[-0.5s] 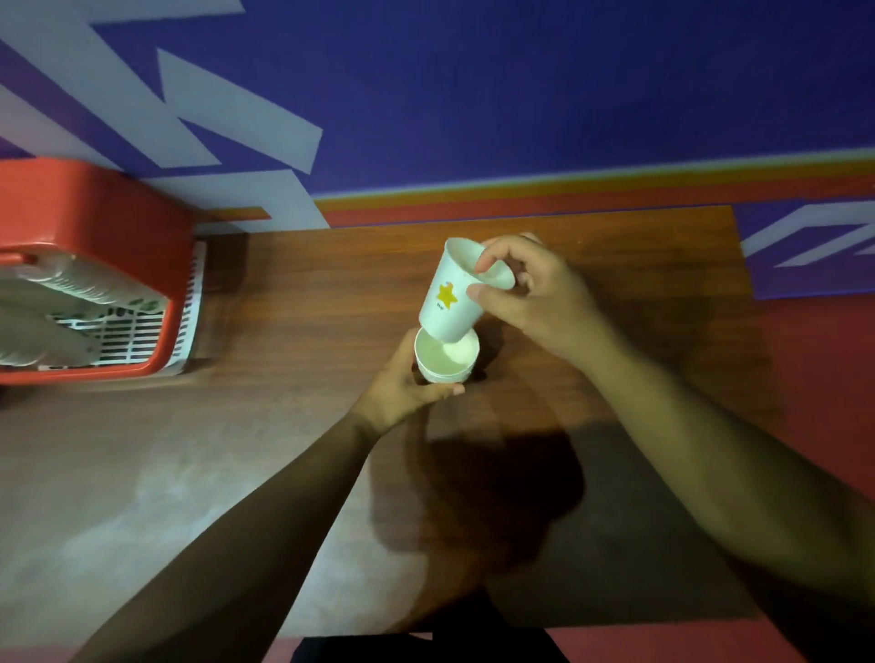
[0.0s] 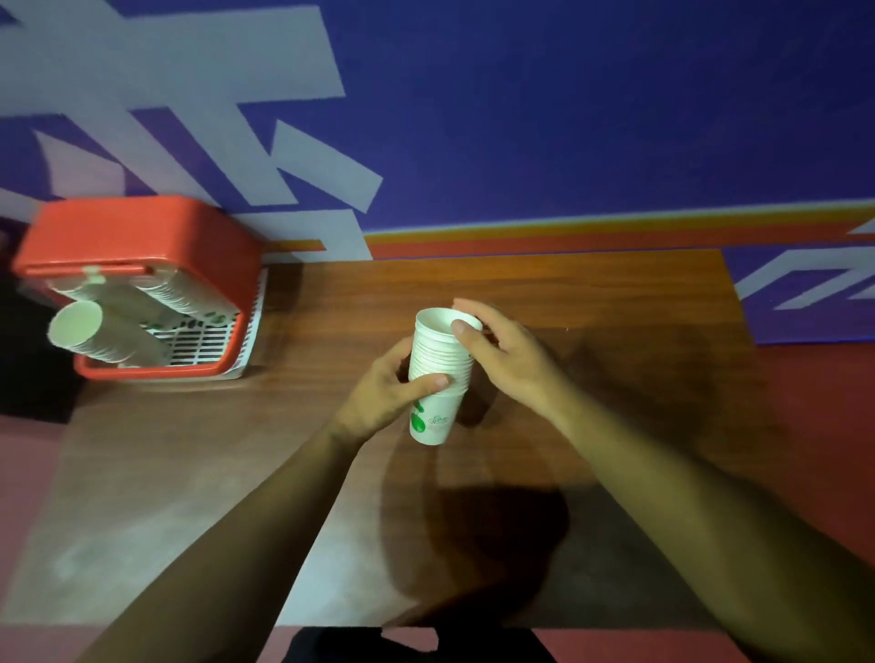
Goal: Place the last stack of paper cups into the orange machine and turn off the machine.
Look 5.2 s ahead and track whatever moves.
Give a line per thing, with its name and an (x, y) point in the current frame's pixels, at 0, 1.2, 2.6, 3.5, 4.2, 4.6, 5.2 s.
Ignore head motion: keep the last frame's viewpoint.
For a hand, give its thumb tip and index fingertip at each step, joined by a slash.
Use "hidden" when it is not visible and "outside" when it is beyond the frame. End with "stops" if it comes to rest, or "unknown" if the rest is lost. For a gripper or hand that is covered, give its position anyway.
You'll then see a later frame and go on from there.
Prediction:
stack of white paper cups: (439, 380) (125, 322) (152, 324) (152, 324) (152, 324) (151, 323) (159, 319)
stack of white paper cups: (107, 336) (107, 336) (113, 332) (126, 330) (114, 327) stops
clear machine lid with orange handle: (109, 280) (109, 280) (109, 280) (126, 302) (148, 302) stops
left hand: (446, 380)/(444, 346) (124, 343)/(124, 307) (107, 358)/(82, 322) (111, 353)/(98, 328) (33, 314)/(83, 323) (42, 317)/(71, 331) (53, 327)/(59, 340)
right hand: (454, 327)/(453, 304) (142, 324)/(134, 311) (116, 270)/(132, 231) (118, 354)/(132, 318) (153, 310)/(162, 328) (154, 320)/(149, 339) (154, 321)/(178, 332)

